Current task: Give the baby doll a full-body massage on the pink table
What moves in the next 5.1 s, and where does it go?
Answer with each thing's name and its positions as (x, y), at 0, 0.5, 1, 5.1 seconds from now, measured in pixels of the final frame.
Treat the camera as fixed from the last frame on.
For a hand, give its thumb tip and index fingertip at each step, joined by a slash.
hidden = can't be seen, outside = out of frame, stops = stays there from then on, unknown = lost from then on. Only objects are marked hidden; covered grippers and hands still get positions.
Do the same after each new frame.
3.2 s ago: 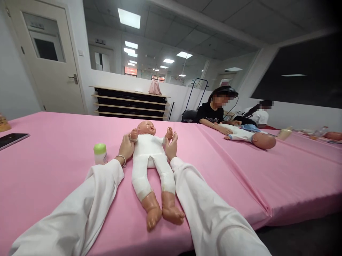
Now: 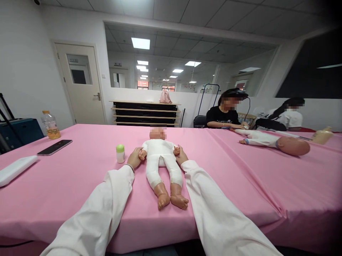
left hand: (142, 156)/(144, 148) (146, 137)/(142, 132) (146, 138)/(144, 136) (143, 144)/(139, 135)
right hand: (173, 155)/(177, 144) (174, 138)/(179, 131) (169, 137)/(169, 139) (171, 144)/(173, 135)

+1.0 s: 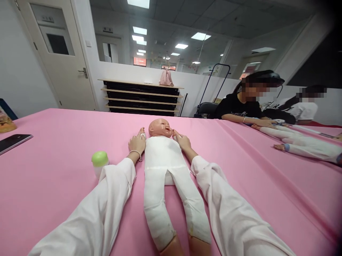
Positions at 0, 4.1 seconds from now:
left hand: (143, 135)/(141, 132) (139, 146)/(132, 133)
right hand: (175, 133)/(174, 135) (182, 148)/(185, 135)

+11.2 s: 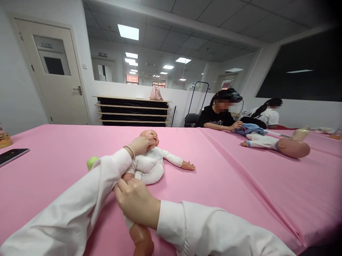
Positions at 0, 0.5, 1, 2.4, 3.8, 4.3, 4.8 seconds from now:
left hand: (149, 146)/(154, 146) (119, 139)/(117, 134) unknown
right hand: (122, 192)/(121, 195) (183, 237)/(180, 223) (193, 209)/(188, 204) (182, 176)/(176, 177) (162, 175)/(154, 174) (200, 212)/(196, 206) outside/(186, 237)

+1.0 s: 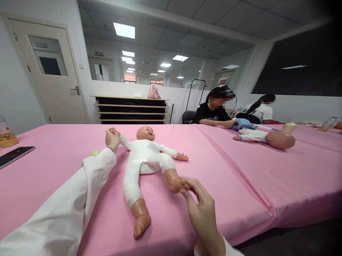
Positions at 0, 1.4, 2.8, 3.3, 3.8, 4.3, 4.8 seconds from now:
right hand: (182, 187)/(178, 183) (173, 161)/(169, 162) (157, 162)/(151, 161) (187, 188)/(185, 185) (179, 224)/(177, 211) (182, 173)/(179, 168) (170, 146)/(164, 144)

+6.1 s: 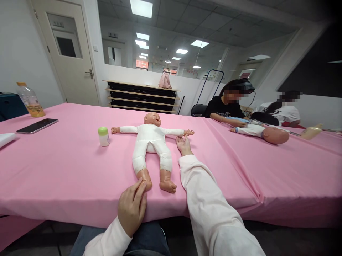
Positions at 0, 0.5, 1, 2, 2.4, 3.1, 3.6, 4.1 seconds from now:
left hand: (143, 193)/(145, 183) (129, 179)/(134, 170) (169, 149)/(170, 150) (163, 147)/(166, 149) (125, 177)/(132, 172) (161, 144)/(168, 147) (121, 164)/(128, 160) (156, 143)/(162, 147)
right hand: (187, 134)/(183, 133) (184, 127)/(184, 124) (148, 126)/(148, 123) (152, 127)/(152, 124) (187, 130)/(186, 128) (155, 124)/(154, 122) (186, 125)/(185, 124) (154, 125)/(154, 123)

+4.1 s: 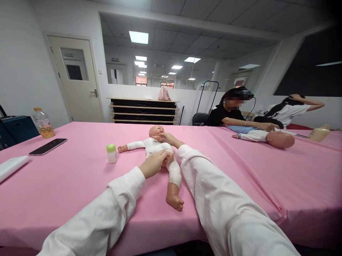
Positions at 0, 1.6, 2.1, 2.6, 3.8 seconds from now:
left hand: (164, 158)/(170, 161) (147, 154)/(148, 151) stops
right hand: (159, 139)/(159, 137) (166, 152)/(165, 147) stops

